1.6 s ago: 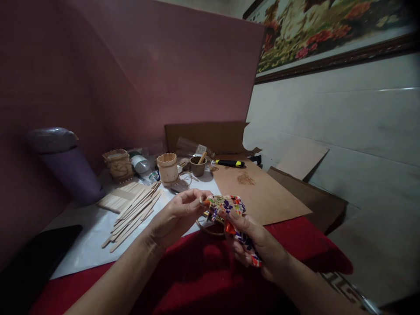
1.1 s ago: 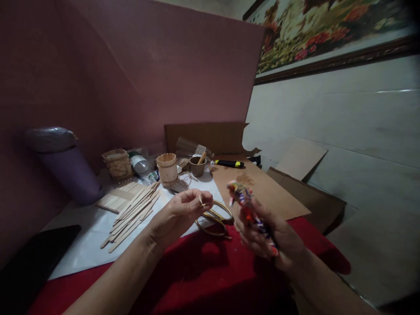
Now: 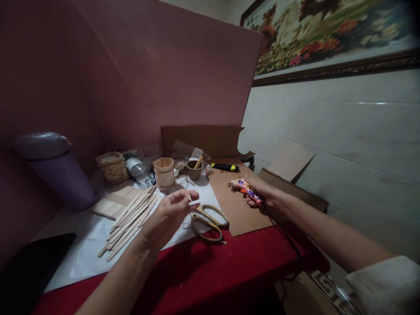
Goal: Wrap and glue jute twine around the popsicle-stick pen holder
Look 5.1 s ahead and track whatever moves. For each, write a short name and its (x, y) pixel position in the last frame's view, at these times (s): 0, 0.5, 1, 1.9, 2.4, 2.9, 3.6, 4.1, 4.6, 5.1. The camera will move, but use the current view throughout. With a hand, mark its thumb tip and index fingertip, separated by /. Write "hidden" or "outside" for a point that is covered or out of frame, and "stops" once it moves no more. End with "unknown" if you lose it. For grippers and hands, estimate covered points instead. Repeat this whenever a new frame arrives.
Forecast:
small cut popsicle-stick piece: (194, 202) (173, 188) (172, 187) (185, 194) (189, 199) (190, 200) (193, 200) (195, 202) stops
small cut popsicle-stick piece: hidden hidden hidden (188, 196) (194, 202) (201, 197) (197, 201) stops
left hand: (191, 197)/(192, 199) (170, 184)/(171, 183) (172, 185)/(172, 184) (187, 194)/(188, 198) (191, 197)/(193, 201) (191, 198)/(193, 201) (193, 202)/(194, 205) stops
right hand: (242, 176)/(243, 191) (235, 192)/(240, 198) (198, 198)/(198, 193) (191, 196)/(192, 199) (197, 198)/(197, 200) (202, 195)/(204, 195) (198, 199)/(199, 203) stops

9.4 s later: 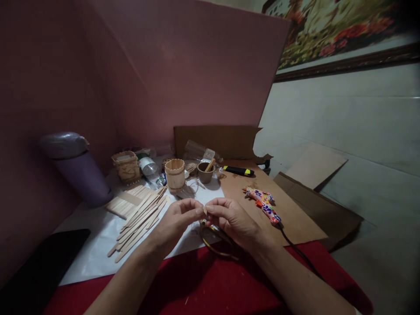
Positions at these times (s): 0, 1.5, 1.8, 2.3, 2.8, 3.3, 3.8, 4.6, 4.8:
floral-patterned hot glue gun: (264, 203) (264, 203) (264, 203) (264, 203) (264, 203) (264, 203) (264, 203) (264, 203) (256, 194)
small cut popsicle-stick piece: (206, 212) (207, 211) (206, 210) (206, 210) (207, 209) (204, 212) (212, 205) hidden hidden
left hand: (207, 210)/(206, 216) (206, 208)/(206, 213) (207, 208)/(205, 213) (206, 207)/(206, 213) (205, 205)/(207, 212) (206, 205)/(202, 210) (200, 200)/(199, 205) (204, 205)/(200, 209) (204, 204)/(200, 209)
right hand: (206, 209)/(207, 212) (206, 209)/(207, 212) (206, 209)/(207, 212) (206, 208)/(208, 211) (207, 207)/(208, 211) (203, 209)/(205, 214) (212, 201)/(212, 207) (222, 198)/(218, 201) (248, 193)/(251, 195)

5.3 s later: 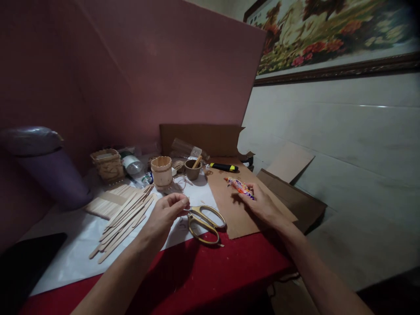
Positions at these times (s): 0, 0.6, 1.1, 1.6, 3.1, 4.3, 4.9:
floral-patterned hot glue gun: (243, 188) (217, 207) (215, 207) (215, 206) (217, 205) stops
small cut popsicle-stick piece: (187, 210) (191, 208) (190, 207) (190, 204) (191, 204) stops
left hand: (193, 198)/(189, 204) (196, 200)/(196, 206) (195, 200)/(200, 204) (194, 199)/(199, 204) (195, 199)/(199, 201) (193, 199)/(200, 201) (195, 200)/(199, 207)
right hand: (241, 191)/(242, 186) (221, 215)/(217, 194) stops

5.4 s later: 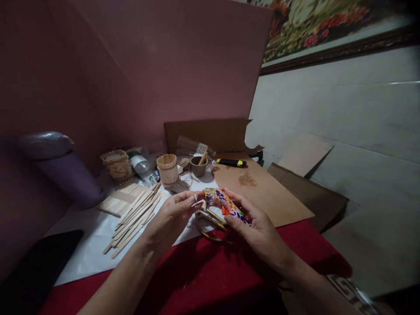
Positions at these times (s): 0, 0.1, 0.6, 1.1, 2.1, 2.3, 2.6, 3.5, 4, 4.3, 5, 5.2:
floral-patterned hot glue gun: (224, 203) (224, 203) (242, 186) (251, 182) (255, 189) stops
small cut popsicle-stick piece: (197, 203) (197, 202) (195, 199) (192, 195) (186, 191) (186, 191) (187, 191) (196, 198) (197, 199) (197, 199) stops
small cut popsicle-stick piece: hidden hidden hidden hidden hidden (208, 195) (206, 208) (211, 205) (211, 204) (211, 200) (208, 200) (207, 201)
left hand: (199, 196)/(205, 198) (199, 197)/(204, 199) (196, 195)/(197, 198) (195, 193)/(195, 195) (187, 190)/(189, 190) (188, 190)/(189, 190) (190, 191)/(191, 191) (200, 197)/(201, 200) (200, 197)/(203, 199) (201, 198)/(204, 200) (202, 199)/(205, 204) (202, 200)/(206, 203)
right hand: (226, 214)/(223, 191) (226, 214)/(223, 191) (242, 192)/(241, 179) (253, 187)/(252, 180) (207, 192)/(207, 192) (208, 197)/(206, 197) (206, 208)/(207, 205) (211, 201)/(214, 203) (208, 206)/(212, 197) (207, 206)/(211, 201) (206, 202)/(208, 199) (207, 199)/(209, 199)

